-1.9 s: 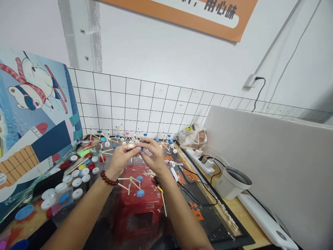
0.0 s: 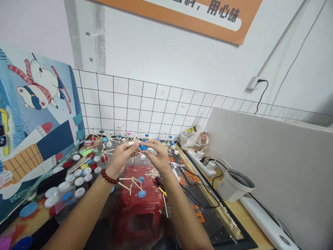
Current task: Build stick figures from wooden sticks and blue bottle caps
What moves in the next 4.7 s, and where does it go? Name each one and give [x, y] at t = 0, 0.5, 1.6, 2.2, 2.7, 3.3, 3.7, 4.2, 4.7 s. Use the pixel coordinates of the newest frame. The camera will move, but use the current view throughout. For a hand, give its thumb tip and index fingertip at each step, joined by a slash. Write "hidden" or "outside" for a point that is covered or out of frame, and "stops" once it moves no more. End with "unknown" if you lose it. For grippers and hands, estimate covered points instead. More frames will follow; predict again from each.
left hand: [140, 144]/[141, 144] [145, 149]/[144, 152] [140, 143]/[140, 144] [138, 141]/[139, 142] [139, 144]/[139, 145] [142, 146]/[141, 147] stops
right hand: [142, 150]/[141, 146] [142, 151]/[140, 147] [135, 160]/[139, 139] [129, 164]/[141, 137] [138, 160]/[140, 138] [139, 153]/[139, 141] [142, 150]/[140, 143] [143, 151]/[141, 142] [142, 152]/[139, 144]

